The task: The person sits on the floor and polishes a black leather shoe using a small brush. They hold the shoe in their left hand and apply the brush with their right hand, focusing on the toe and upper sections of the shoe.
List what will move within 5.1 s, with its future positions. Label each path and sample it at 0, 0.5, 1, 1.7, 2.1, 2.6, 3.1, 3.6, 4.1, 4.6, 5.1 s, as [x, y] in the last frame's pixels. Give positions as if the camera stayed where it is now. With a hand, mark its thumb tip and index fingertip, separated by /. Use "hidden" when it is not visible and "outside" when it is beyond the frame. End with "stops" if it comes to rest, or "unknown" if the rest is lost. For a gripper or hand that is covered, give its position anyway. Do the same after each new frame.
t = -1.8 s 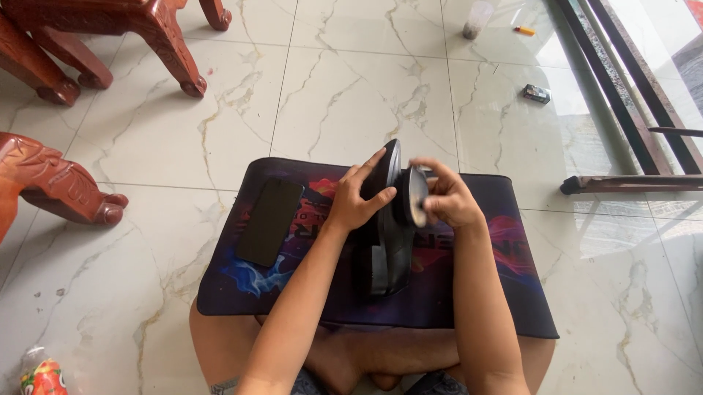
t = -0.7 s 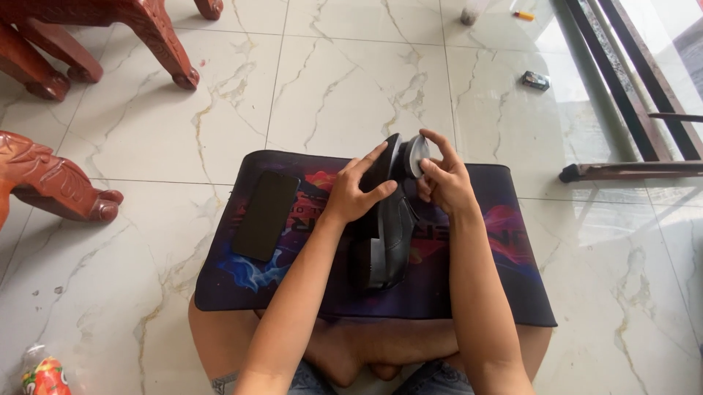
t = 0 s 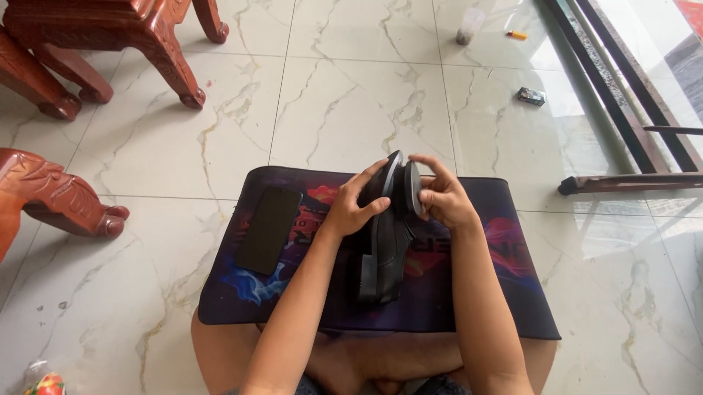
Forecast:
small oval shoe brush: [410, 189] [409, 185] [411, 175] [410, 185] [409, 185] [407, 176] [402, 189] [404, 199] [404, 193] [402, 180] [401, 173]
left hand: [394, 202]/[389, 157] [394, 203]/[389, 158] [394, 202]/[389, 158] [394, 201]/[388, 157] [393, 201]/[388, 157] [391, 200]/[386, 157] [375, 189]/[372, 151] stops
right hand: [418, 194]/[418, 153] [419, 189]/[418, 151] [422, 178]/[421, 146] [418, 187]/[416, 151] [416, 186]/[413, 150] [419, 175]/[414, 149] [416, 185]/[401, 165] [417, 194]/[399, 178] [416, 189]/[403, 167] [416, 176]/[410, 156] [417, 171]/[413, 153]

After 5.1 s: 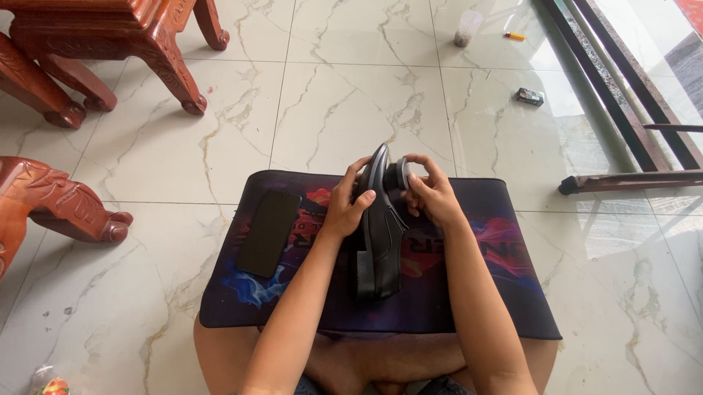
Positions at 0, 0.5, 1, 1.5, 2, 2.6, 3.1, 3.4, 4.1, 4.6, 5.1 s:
small oval shoe brush: [399, 176] [401, 169] [405, 165] [405, 164] [404, 165] [400, 178] [394, 197] [392, 197] [390, 194] [392, 196] [395, 191]
left hand: [376, 193]/[373, 158] [378, 195]/[374, 159] [379, 196]/[379, 159] [378, 197]/[378, 160] [378, 198]/[378, 159] [375, 196]/[376, 159] [358, 187]/[366, 152] [357, 184]/[362, 151] [357, 186]/[363, 153] [358, 186]/[364, 153] [365, 189]/[369, 156]
right hand: [414, 174]/[410, 156] [417, 168]/[413, 154] [420, 166]/[417, 152] [420, 165]/[416, 147] [418, 169]/[415, 147] [411, 178]/[408, 152] [405, 193]/[393, 173] [406, 187]/[392, 178] [406, 188]/[391, 178] [405, 189]/[391, 178] [408, 186]/[397, 170]

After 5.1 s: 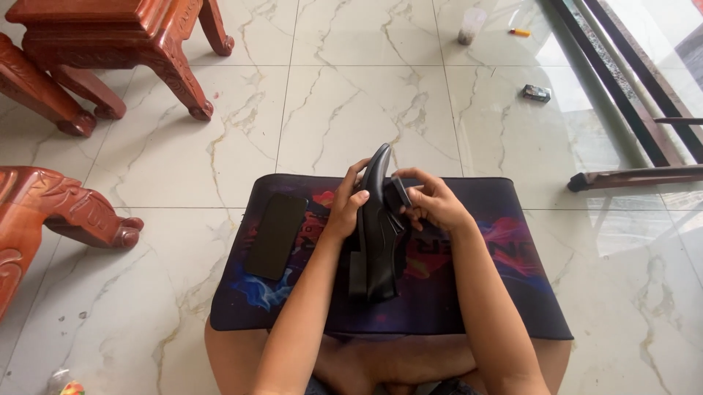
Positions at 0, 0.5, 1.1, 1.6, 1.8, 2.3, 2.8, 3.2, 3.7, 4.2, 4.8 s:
small oval shoe brush: [398, 193] [398, 185] [396, 187] [397, 188] [398, 186] [398, 183] [400, 181] [398, 176] [397, 183] [397, 184] [401, 172]
right hand: [411, 188]/[399, 172] [410, 183]/[408, 161] [406, 186]/[403, 163] [408, 184]/[406, 162] [407, 184]/[405, 162] [408, 182]/[407, 159] [410, 180]/[407, 157] [413, 175]/[409, 156] [409, 180]/[406, 159] [409, 181]/[407, 159] [417, 171]/[412, 156]

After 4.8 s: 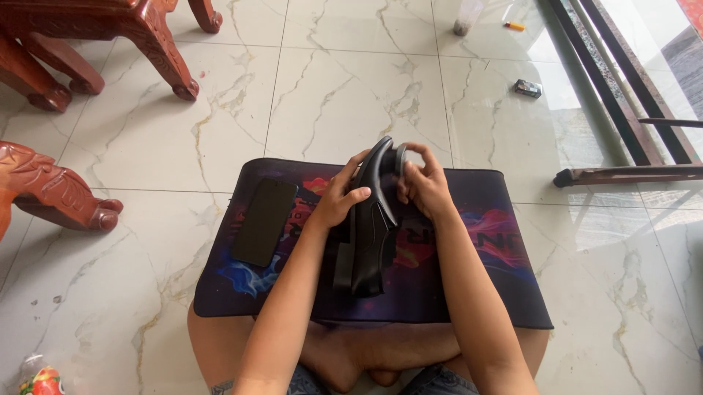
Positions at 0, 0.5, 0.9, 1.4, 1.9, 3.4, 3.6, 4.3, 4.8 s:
small oval shoe brush: [397, 160] [394, 169] [397, 164] [396, 162] [395, 166] [392, 171] [392, 181] [392, 185] [394, 171]
right hand: [413, 160]/[409, 144] [408, 166]/[406, 146] [411, 162]/[406, 147] [412, 162]/[405, 147] [411, 162]/[403, 149] [407, 166]/[402, 149] [403, 173]/[399, 152] [400, 182]/[396, 154] [402, 174]/[407, 139]

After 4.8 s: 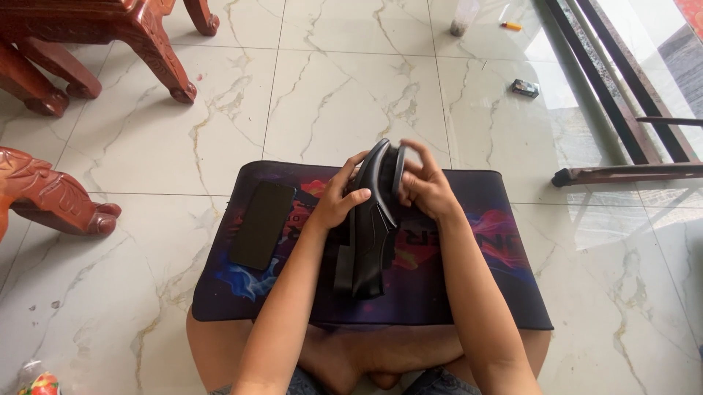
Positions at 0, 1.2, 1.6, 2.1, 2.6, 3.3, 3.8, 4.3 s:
black leather shoe: [368, 222] [362, 223] [369, 224] [368, 222] [367, 219] [358, 221] [351, 223] [349, 211]
small oval shoe brush: [394, 171] [394, 184] [399, 169] [397, 169] [390, 174] [402, 172] [391, 198] [390, 187]
left hand: [368, 191]/[370, 151] [374, 182]/[376, 153] [379, 186]/[375, 153] [379, 184]/[374, 152] [365, 179]/[369, 148] [363, 180]/[380, 150] [351, 180]/[377, 157] [338, 167]/[351, 154]
right hand: [402, 174]/[407, 139] [402, 189]/[399, 145] [409, 171]/[406, 136] [407, 173]/[405, 138] [404, 178]/[406, 156] [405, 175]/[410, 183] [392, 206]/[404, 206] [394, 183]/[403, 192]

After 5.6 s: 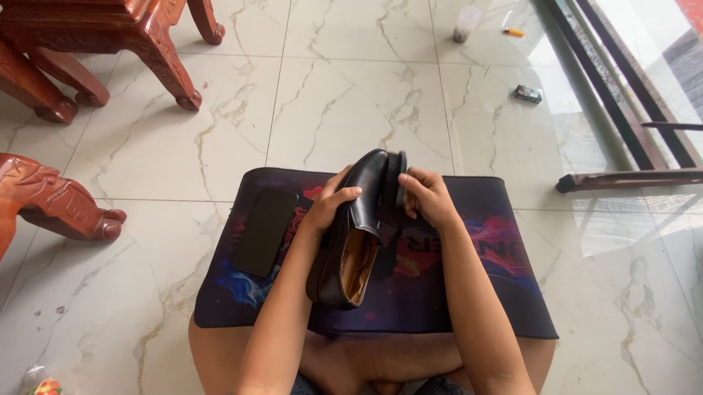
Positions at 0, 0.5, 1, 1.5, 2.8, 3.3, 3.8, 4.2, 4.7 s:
small oval shoe brush: [398, 180] [398, 182] [394, 186] [388, 206] [381, 197] [384, 186] [396, 166] [395, 171] [389, 185]
left hand: [363, 192]/[372, 170] [364, 192]/[373, 174] [351, 171]/[368, 163] [353, 180]/[365, 163] [346, 182]/[363, 156] [356, 187]/[367, 161] [357, 184]/[369, 160] stops
right hand: [405, 175]/[408, 191] [402, 176]/[407, 195] [397, 180]/[407, 201] [391, 206]/[402, 221] [391, 210]/[382, 177] [391, 203]/[390, 167] [398, 182]/[406, 151] [410, 177]/[406, 153] [400, 187]/[395, 184]

